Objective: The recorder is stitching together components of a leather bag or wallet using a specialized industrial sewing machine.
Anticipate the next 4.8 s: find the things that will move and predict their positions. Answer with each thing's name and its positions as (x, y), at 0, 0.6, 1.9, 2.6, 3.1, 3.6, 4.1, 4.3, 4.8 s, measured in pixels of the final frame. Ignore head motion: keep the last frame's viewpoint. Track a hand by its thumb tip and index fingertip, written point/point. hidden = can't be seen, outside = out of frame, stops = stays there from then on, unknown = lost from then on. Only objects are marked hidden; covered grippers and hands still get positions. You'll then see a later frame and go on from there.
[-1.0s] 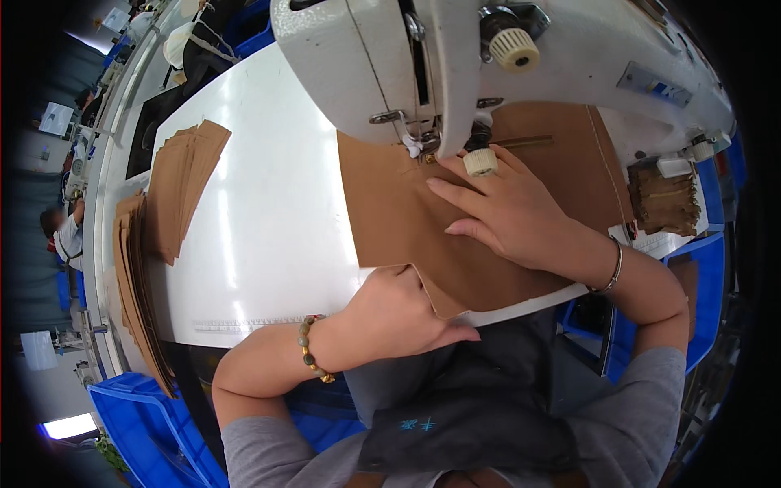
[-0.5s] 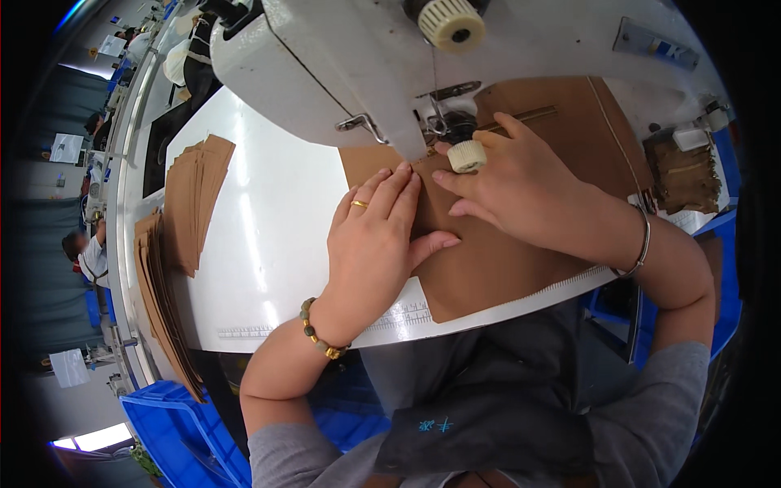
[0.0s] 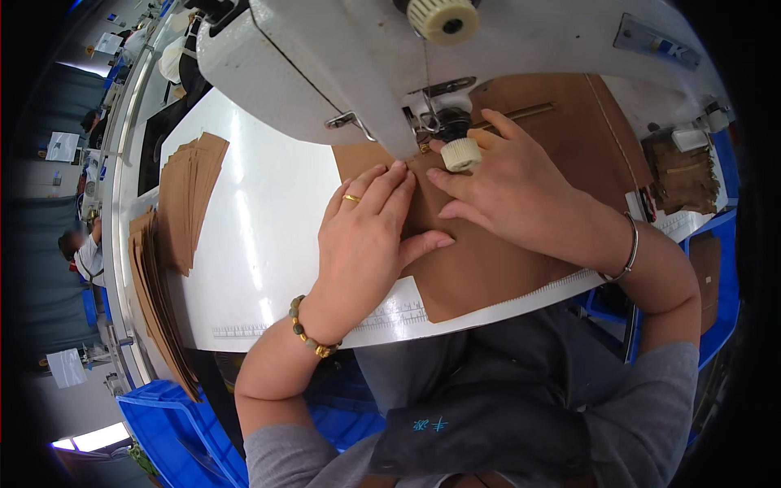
brown leather panel with zipper: (494, 193) (494, 185) (497, 177) (495, 168) (508, 161) (502, 153) (496, 194) (486, 273) (496, 276)
brown sewing thread: (293, 67) (293, 67) (293, 67) (293, 67) (301, 65) (258, 142) (288, 171) hidden hidden
left hand: (440, 240)/(408, 178) (437, 232)/(404, 168) (436, 227)/(402, 164) (425, 222)/(402, 186) (447, 244)/(455, 210) (444, 240)/(452, 208) (427, 292)/(432, 260) (424, 361)/(434, 343) (449, 388)/(438, 345)
right hand: (450, 216)/(439, 175) (440, 208)/(442, 166) (466, 88)/(470, 81) (456, 230)/(486, 211) (262, 248)/(336, 32) (300, 329)/(299, 274) (369, 333)/(327, 262) (509, 272)/(502, 235) (652, 200)/(652, 177)

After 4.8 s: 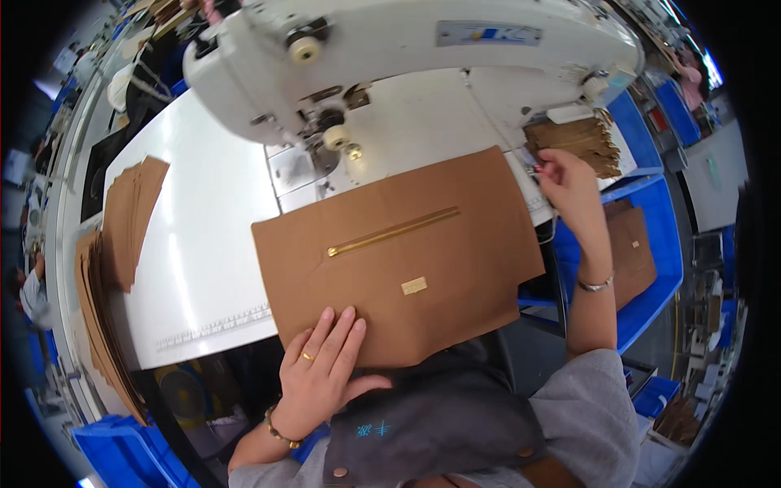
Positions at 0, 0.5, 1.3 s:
red-handled thread snips: (536, 167) (433, 185) (333, 199)
left hand: (380, 370)/(358, 324) (346, 304)/(296, 263) (338, 309)/(299, 273)
right hand: (544, 176)/(542, 158) (445, 192)/(448, 181) (352, 207)/(349, 193)

